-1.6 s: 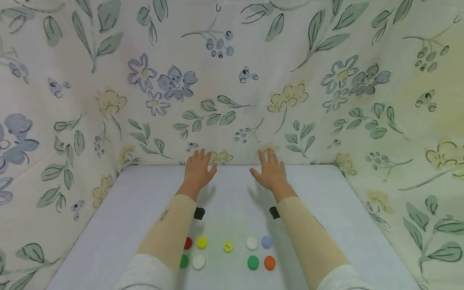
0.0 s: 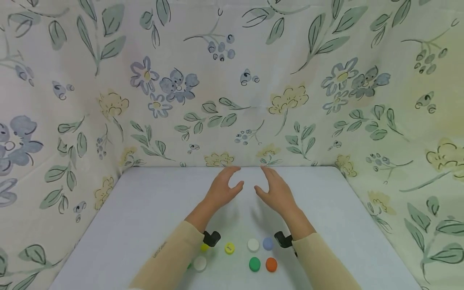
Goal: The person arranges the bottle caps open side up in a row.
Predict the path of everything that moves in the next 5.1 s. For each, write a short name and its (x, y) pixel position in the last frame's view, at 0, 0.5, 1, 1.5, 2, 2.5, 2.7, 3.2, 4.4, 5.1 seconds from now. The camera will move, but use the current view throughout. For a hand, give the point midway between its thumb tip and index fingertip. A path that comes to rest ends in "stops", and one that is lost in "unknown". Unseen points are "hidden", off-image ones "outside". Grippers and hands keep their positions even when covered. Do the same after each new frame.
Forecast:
left hand: (241, 176) (245, 182) (248, 194) (255, 209) (261, 221) (265, 230) (265, 233) (268, 237) (269, 243) (271, 244)
right hand: (258, 177) (258, 185) (263, 199) (263, 219) (267, 227) (268, 235) (268, 236) (268, 239) (271, 244) (271, 246)

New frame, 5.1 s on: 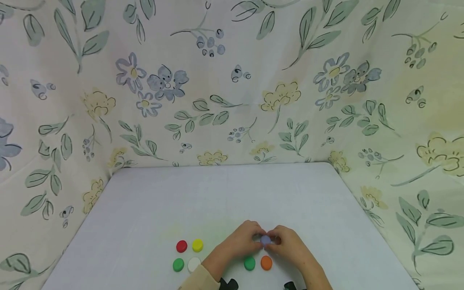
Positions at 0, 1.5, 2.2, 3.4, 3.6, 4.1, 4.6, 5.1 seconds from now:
light blue bottle cap: (265, 240) (266, 227) (266, 220) (269, 212) (268, 211) (265, 206) stops
left hand: (265, 242) (264, 229) (265, 222) (266, 211) (265, 211) (262, 207) stops
right hand: (266, 245) (266, 228) (270, 221) (273, 213) (272, 212) (270, 208) stops

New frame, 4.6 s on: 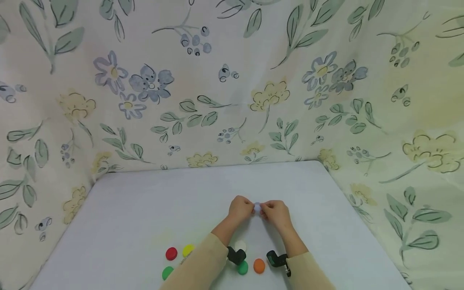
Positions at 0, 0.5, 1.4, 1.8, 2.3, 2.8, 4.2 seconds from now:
left hand: (253, 210) (252, 212) (253, 210) (253, 208) (251, 210) (256, 215) (264, 244)
right hand: (261, 209) (261, 210) (262, 209) (263, 209) (264, 217) (260, 221) (263, 247)

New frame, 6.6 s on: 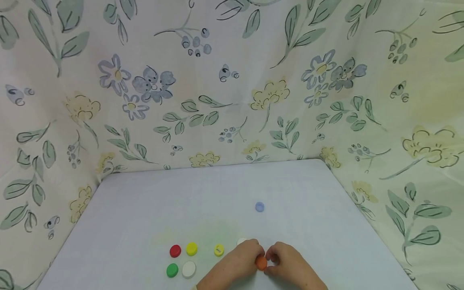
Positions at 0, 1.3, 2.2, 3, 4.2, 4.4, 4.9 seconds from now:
orange bottle cap: (262, 263) (263, 250) (261, 240) (258, 233) (254, 225) (253, 224) (251, 220)
left hand: (260, 265) (262, 252) (260, 241) (255, 235) (250, 226) (249, 225) (247, 221)
right hand: (267, 269) (264, 254) (263, 245) (260, 237) (257, 227) (257, 225) (254, 222)

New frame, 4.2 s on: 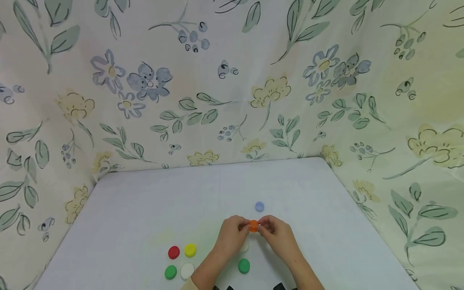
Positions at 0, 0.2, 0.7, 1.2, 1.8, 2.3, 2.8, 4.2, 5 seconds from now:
orange bottle cap: (254, 226) (253, 225) (251, 221) (247, 216) (246, 209) (248, 207) stops
left hand: (250, 227) (249, 226) (247, 222) (243, 218) (241, 211) (244, 210) (245, 210) (243, 235) (242, 246)
right hand: (257, 228) (257, 226) (254, 223) (250, 218) (247, 212) (248, 210) (251, 209) (251, 242) (245, 246)

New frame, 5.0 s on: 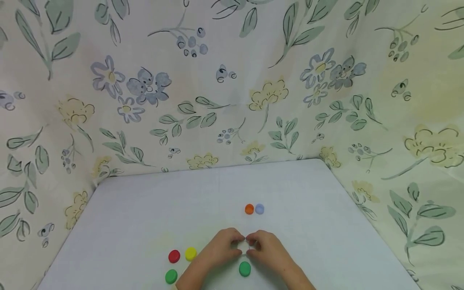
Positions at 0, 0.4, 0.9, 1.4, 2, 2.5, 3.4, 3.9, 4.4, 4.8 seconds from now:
white bottle cap: (243, 247) (243, 247) (243, 248) (244, 247) (244, 240) (243, 234) (239, 226) (235, 217) (234, 204) (234, 205)
left hand: (243, 249) (243, 249) (242, 251) (242, 250) (242, 244) (242, 237) (237, 226) (232, 217) (231, 205) (232, 208)
right hand: (245, 249) (245, 249) (246, 251) (245, 249) (245, 245) (244, 239) (242, 228) (237, 220) (237, 205) (238, 205)

